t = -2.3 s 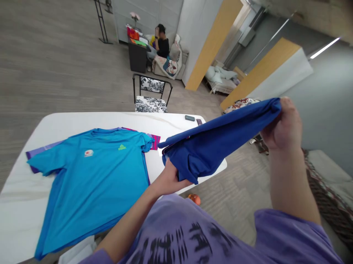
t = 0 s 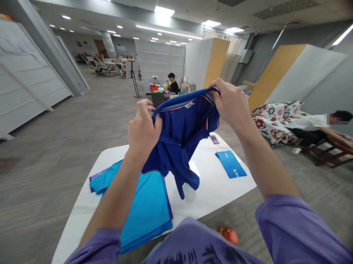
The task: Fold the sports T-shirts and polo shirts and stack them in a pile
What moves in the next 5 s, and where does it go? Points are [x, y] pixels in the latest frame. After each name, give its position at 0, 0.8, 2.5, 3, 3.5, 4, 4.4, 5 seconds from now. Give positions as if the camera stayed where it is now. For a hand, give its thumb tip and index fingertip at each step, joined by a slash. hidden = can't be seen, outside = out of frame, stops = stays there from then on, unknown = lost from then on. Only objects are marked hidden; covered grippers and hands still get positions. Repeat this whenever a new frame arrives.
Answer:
royal blue polo shirt with striped collar: [179, 138] [163, 169] [108, 186] [111, 183] [113, 180] [136, 186] [136, 185] [133, 193]
left hand: [159, 116]/[155, 106] [147, 154]/[150, 130] [25, 164]/outside unknown
right hand: [209, 91]/[209, 89] [199, 137]/[184, 114] [115, 153]/[126, 145] unknown

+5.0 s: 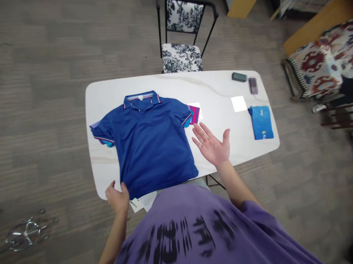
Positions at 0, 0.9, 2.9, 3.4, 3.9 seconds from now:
blue Yantai Marathon T-shirt: [261, 122] [261, 122] [278, 119] [241, 166] [241, 171]
left hand: [126, 182]/[120, 178] outside unknown
right hand: [228, 130]/[201, 124] outside [303, 121]/[300, 123] [299, 175]/[303, 177] [309, 164]/[310, 168]

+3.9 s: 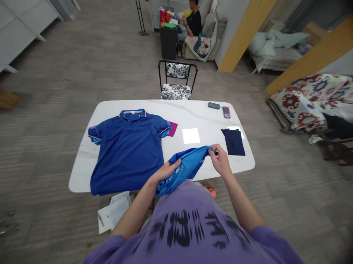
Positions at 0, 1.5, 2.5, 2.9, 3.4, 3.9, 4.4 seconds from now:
blue Yantai Marathon T-shirt: [185, 167] [143, 131] [115, 153] [118, 155] [71, 183] [91, 192] [127, 149]
right hand: [211, 150]/[214, 154] [185, 146]/[185, 137] unknown

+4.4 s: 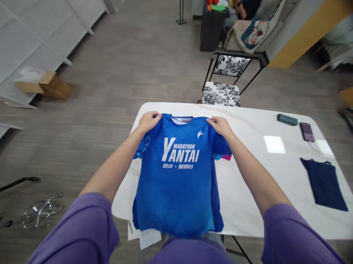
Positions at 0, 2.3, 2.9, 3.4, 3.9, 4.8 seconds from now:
dark navy T-shirt with gray shoulders: [325, 183] [325, 183] outside outside outside hidden
right hand: [207, 121]/[210, 124] [348, 213]/[344, 215] outside outside unknown

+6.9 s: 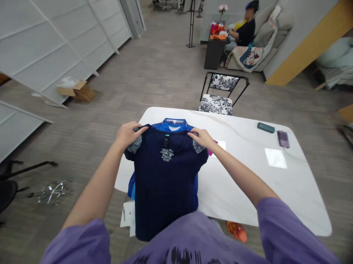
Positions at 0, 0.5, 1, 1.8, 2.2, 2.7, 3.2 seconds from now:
dark navy T-shirt with gray shoulders: [165, 180] [165, 155] [165, 155] [165, 155] hidden hidden hidden
left hand: [148, 128]/[144, 128] [165, 163]/[163, 156] [195, 178]/[195, 164] [261, 159]/[255, 152] stops
right hand: [189, 132]/[190, 133] [192, 164]/[194, 161] [254, 165]/[256, 164] [290, 144]/[298, 142] stops

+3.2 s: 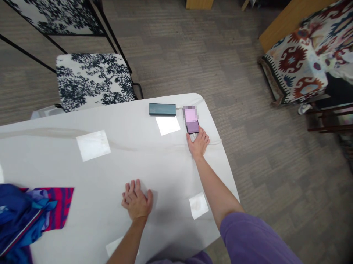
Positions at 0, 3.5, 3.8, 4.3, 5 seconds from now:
right hand: [189, 134]/[200, 127] [203, 113]/[202, 110] [204, 113]/[203, 110] stops

